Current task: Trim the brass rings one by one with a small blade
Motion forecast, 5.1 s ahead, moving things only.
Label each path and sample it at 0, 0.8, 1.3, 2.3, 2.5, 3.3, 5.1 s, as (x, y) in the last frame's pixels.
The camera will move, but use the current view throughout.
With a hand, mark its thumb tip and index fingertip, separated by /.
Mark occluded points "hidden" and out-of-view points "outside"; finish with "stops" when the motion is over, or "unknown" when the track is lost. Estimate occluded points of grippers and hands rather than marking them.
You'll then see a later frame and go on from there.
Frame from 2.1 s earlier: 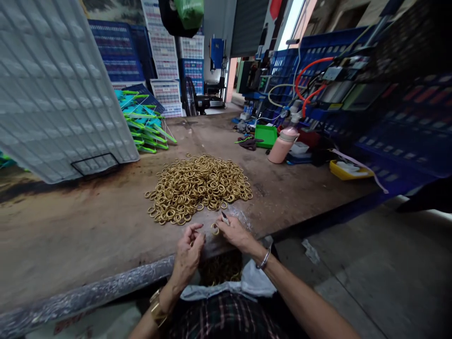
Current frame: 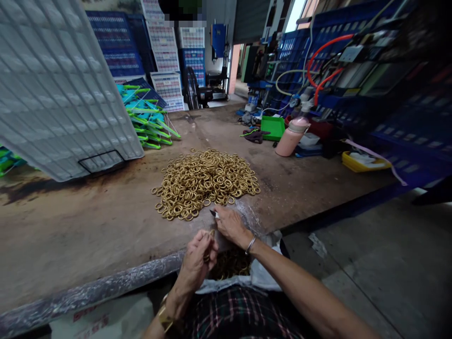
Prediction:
small trimming blade: (215, 214) (221, 215) (219, 219) (219, 220) (220, 226) (216, 224) hidden
brass ring: hidden (212, 218) (208, 229) (209, 229) (209, 228) (208, 229) hidden
left hand: (210, 234)/(211, 244) (196, 228)/(199, 230) (206, 226)/(205, 231) (208, 230)/(208, 236) stops
right hand: (219, 218)/(214, 214) (214, 217)/(216, 221) (210, 224)/(212, 228) (211, 223)/(211, 229) (213, 225)/(212, 231) (221, 230)/(214, 226) (230, 210)/(231, 199)

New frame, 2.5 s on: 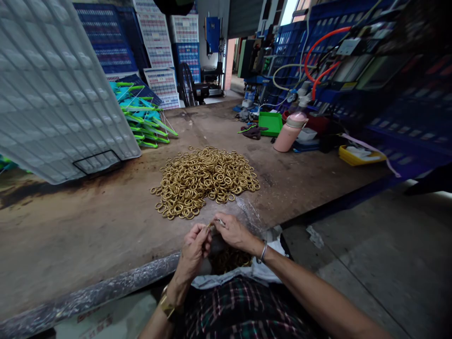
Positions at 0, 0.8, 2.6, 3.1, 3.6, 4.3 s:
small trimming blade: (221, 223) (217, 222) hidden hidden hidden (228, 212)
brass ring: hidden hidden hidden hidden (222, 209) (215, 218)
right hand: (214, 223)/(214, 229) (223, 228)/(215, 224) (231, 208)/(232, 196) unknown

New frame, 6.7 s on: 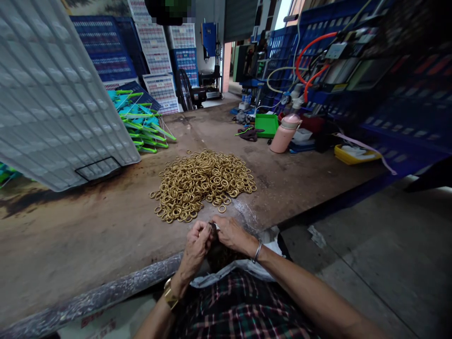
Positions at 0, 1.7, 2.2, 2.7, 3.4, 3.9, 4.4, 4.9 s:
small trimming blade: (216, 228) (214, 218) (212, 217) (211, 227) (216, 219) (231, 199) (232, 200) (219, 220)
brass ring: (222, 209) (202, 223) (204, 226) (204, 228) (211, 231) hidden hidden hidden
right hand: (219, 232)/(213, 228) (204, 219)/(203, 216) (203, 218)/(205, 226) (215, 230)/(209, 231) (223, 223)/(218, 221) (231, 201)/(230, 197) (234, 203)/(230, 200) (214, 221)/(212, 221)

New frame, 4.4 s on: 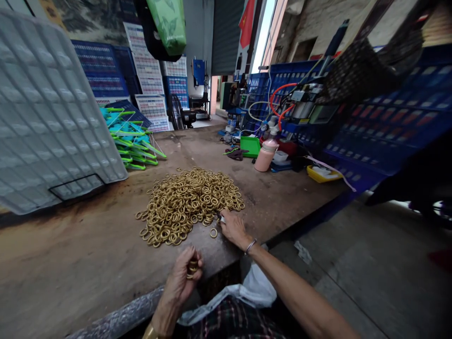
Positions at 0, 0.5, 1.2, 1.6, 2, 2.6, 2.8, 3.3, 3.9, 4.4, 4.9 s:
small trimming blade: (222, 218) (210, 241) (209, 243) (205, 250) (219, 230) (214, 233) (215, 237) (227, 240) (227, 248) (219, 257) (217, 257)
brass ring: hidden (201, 245) (200, 245) (199, 249) (212, 278) hidden hidden hidden hidden hidden hidden
brass ring: (213, 233) (213, 233) (213, 233) (213, 233) (213, 233) (215, 238) (215, 240) (217, 246) (213, 257) (207, 264) (206, 263)
left hand: (195, 247)/(194, 254) (198, 244)/(200, 246) (198, 245)/(198, 251) (197, 247)/(198, 255) (211, 273)/(209, 286) (209, 289)/(206, 289) (209, 290)/(205, 289) (208, 287)/(208, 293) (204, 267)/(202, 263) (206, 264)/(205, 272) (206, 266)/(206, 275)
right hand: (224, 221)/(220, 218) (205, 241)/(203, 242) (207, 244)/(203, 245) (209, 252)/(202, 249) (222, 234)/(218, 230) (214, 238)/(214, 229) (218, 239)/(213, 232) (220, 243)/(216, 244) (216, 253)/(213, 253) (209, 258)/(207, 262) (207, 258)/(206, 265)

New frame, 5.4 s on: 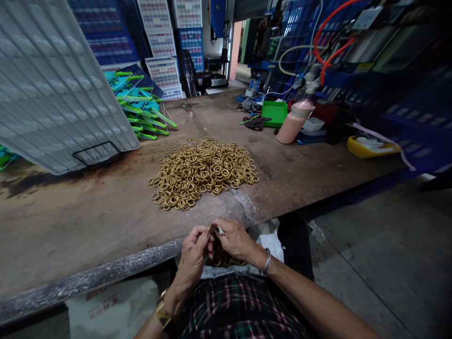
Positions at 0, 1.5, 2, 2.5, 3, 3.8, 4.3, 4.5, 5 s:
small trimming blade: (220, 230) hidden (223, 215) (222, 214) (223, 214) (219, 218) (215, 225) (215, 225) (221, 205)
left hand: (210, 230)/(210, 236) (204, 219)/(205, 224) (209, 215)/(208, 223) (212, 220)/(208, 221) (212, 221)/(205, 224) (207, 222)/(208, 227) (208, 220)/(208, 227) (207, 221)/(208, 228) (209, 223)/(210, 231)

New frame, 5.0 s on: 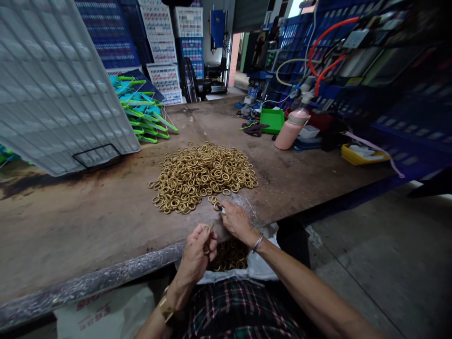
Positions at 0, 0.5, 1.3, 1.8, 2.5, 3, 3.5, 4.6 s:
small trimming blade: (222, 209) (222, 206) (217, 219) (211, 228) (215, 199) (219, 205) (211, 217) (208, 226)
brass ring: (216, 207) (216, 209) (206, 226) (205, 227) hidden hidden hidden hidden
brass ring: hidden (211, 201) (211, 201) (211, 201) (211, 201) (207, 211) (200, 221) (202, 225)
left hand: (211, 227)/(212, 235) (204, 223)/(204, 227) (206, 224)/(208, 231) (204, 224)/(205, 231) (200, 227)/(200, 231) (201, 222)/(199, 223) (203, 224)/(204, 224) (201, 222)/(201, 229)
right hand: (224, 213)/(219, 209) (218, 207)/(216, 206) (208, 219)/(209, 227) (215, 232)/(209, 231) (215, 201)/(213, 197) (211, 206)/(211, 209) (203, 217)/(203, 220) (212, 230)/(206, 228)

